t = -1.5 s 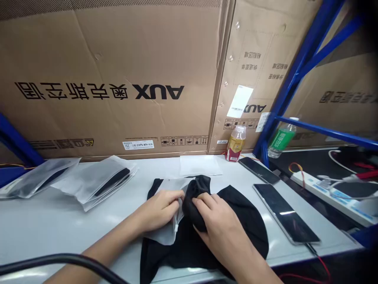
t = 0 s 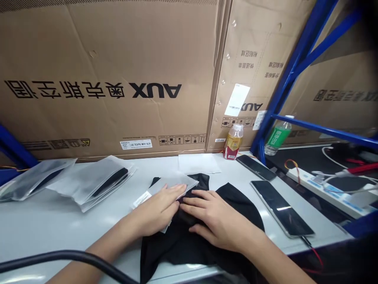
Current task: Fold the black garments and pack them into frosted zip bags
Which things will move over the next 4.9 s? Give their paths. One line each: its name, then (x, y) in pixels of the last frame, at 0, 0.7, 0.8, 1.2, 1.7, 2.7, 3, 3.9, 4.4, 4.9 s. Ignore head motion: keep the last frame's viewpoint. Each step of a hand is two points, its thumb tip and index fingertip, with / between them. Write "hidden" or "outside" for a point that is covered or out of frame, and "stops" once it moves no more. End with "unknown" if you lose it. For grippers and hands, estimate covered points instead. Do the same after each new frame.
black garment: (177, 201) (179, 205) (186, 200) (190, 200) (194, 203) (194, 192) (189, 196) (201, 219) (203, 210) hidden
frosted zip bag: (165, 197) (173, 189) (183, 187) (188, 197) (192, 200) (192, 191) (187, 195) (202, 216) (203, 208) (112, 141)
left hand: (178, 201)/(188, 189) (178, 212)/(190, 195) (175, 205)/(188, 189) (176, 229)/(196, 199) (174, 207)/(196, 201) (182, 201)/(180, 206) (179, 198)/(178, 205) (204, 220)/(210, 194) (210, 236)/(211, 194) (112, 162)/(120, 145)
right hand: (191, 230)/(179, 209) (197, 199)/(188, 195) (203, 193)/(192, 193) (204, 210)/(199, 204) (203, 205)/(198, 196) (190, 204)/(187, 207) (208, 197)/(202, 196) (202, 217)/(198, 192) (227, 218)/(208, 208) (226, 207)/(216, 188)

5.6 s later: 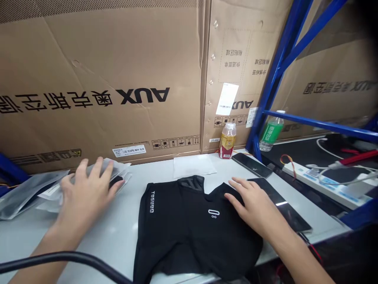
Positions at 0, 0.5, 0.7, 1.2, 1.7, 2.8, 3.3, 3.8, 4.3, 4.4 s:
frosted zip bag: (89, 177) (84, 184) stops
black garment with white logo: (195, 229) (193, 227) (195, 227) (190, 228) (193, 226) (206, 207) (192, 212) (186, 207) (189, 215) (186, 219)
left hand: (125, 178)/(119, 167) (175, 203)/(183, 192) (161, 190)/(164, 182) (149, 229)/(155, 219) (140, 237)/(142, 239) (219, 253)/(217, 213) (178, 211)/(177, 216) (168, 194)/(170, 201) (192, 223)/(195, 189) (190, 226)/(195, 190)
right hand: (227, 195)/(226, 187) (224, 231)/(226, 234) (213, 189)/(211, 188) (218, 218)/(207, 207) (235, 221)/(230, 218) (224, 190)/(226, 177) (211, 208)/(204, 194) (195, 208)/(194, 199) (191, 198)/(188, 181) (188, 202)/(186, 184)

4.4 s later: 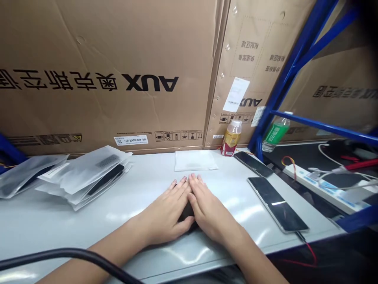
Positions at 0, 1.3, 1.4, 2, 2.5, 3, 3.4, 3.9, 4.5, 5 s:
black garment with white logo: (189, 211) (193, 223) (193, 223) (193, 223) (193, 223) (193, 223) (192, 221) (215, 246) (190, 214) (186, 200)
frosted zip bag: (196, 160) (180, 186) (180, 188) (176, 181) (168, 188) (171, 183) (164, 169) (147, 178) (169, 189) (168, 179)
left hand: (191, 218)/(198, 184) (180, 197)/(183, 191) (179, 194)/(178, 197) (166, 189)/(165, 191) (173, 176)/(161, 185) (168, 174)/(159, 184) (167, 182)/(166, 188) (153, 191)/(161, 197) (171, 200)/(181, 194) (174, 205)/(184, 197)
right hand: (192, 195)/(190, 177) (190, 189)/(181, 188) (189, 186)/(179, 187) (190, 177)/(181, 175) (182, 185)/(175, 180) (190, 180)/(184, 181) (192, 221)/(187, 192) (222, 257)/(207, 226) (199, 234)/(178, 209) (189, 210)/(178, 189)

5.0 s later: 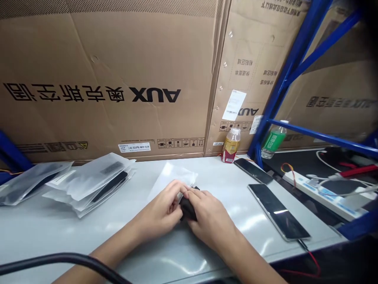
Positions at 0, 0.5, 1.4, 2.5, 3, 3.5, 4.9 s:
black garment with white logo: (189, 206) (188, 206) (184, 208) (179, 199) (181, 198) (178, 195) (185, 194)
frosted zip bag: (171, 185) (168, 190) (160, 192) (166, 191) (175, 181) (193, 188) (193, 183)
left hand: (178, 211)/(188, 203) (177, 212)/(189, 192) (185, 192)/(180, 174) (184, 208)/(183, 197) (168, 209)/(186, 186) (170, 203)/(182, 190) (176, 202)/(187, 188)
right hand: (192, 215)/(181, 195) (183, 221)/(177, 202) (192, 213)/(171, 196) (189, 206)/(178, 188) (198, 193)/(190, 194) (205, 188)/(198, 190) (198, 197)/(198, 179)

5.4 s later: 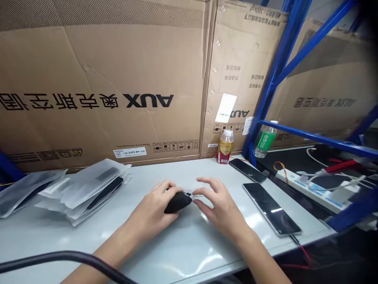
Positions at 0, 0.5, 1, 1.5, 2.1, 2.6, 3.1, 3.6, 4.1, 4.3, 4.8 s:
black garment with white logo: (178, 202) (176, 206) (176, 215) (183, 208) (199, 222) (198, 241) (195, 243) (186, 217) (185, 200) (182, 202) (182, 198)
frosted zip bag: (187, 190) (186, 195) (186, 201) (187, 191) (175, 199) (164, 241) (158, 244) (177, 196) (184, 189) stops
left hand: (171, 210)/(185, 195) (170, 216)/(185, 203) (175, 227)/(187, 217) (173, 220)/(189, 198) (192, 215)/(199, 200) (189, 221)/(193, 193) (192, 225)/(194, 194) (184, 220)/(189, 195) (172, 203)/(188, 192) (177, 209)/(186, 190) (178, 205)/(178, 193)
right hand: (197, 198)/(194, 194) (197, 200)/(191, 203) (194, 206)/(185, 205) (206, 201)/(202, 205) (198, 201)/(196, 193) (183, 215)/(183, 218) (184, 217)/(183, 201) (193, 204)/(194, 188) (201, 200)/(187, 194) (204, 201)/(192, 199) (198, 203)/(193, 194)

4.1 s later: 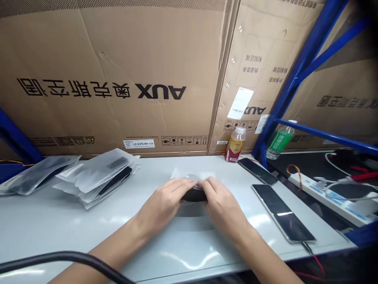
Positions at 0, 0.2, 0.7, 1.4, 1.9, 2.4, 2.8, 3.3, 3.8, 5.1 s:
frosted zip bag: (193, 183) (190, 183) (189, 183) (195, 186) (196, 186) (188, 188) (189, 188) (193, 188) (198, 191) (201, 190)
left hand: (180, 196)/(197, 186) (185, 203)/(194, 185) (186, 199)/(186, 186) (198, 189)/(195, 191) (196, 189)/(202, 181) (187, 203)/(199, 183) (184, 197)/(199, 183) (192, 203)/(205, 188) (202, 203)/(204, 205) (190, 189)/(189, 197)
right hand: (210, 196)/(195, 189) (212, 197)/(200, 194) (206, 199)/(201, 189) (204, 192)/(202, 173) (207, 190)/(204, 174) (210, 199)/(205, 197) (215, 201)/(208, 201) (215, 197)/(209, 199) (213, 204)/(206, 206) (224, 201)/(218, 201)

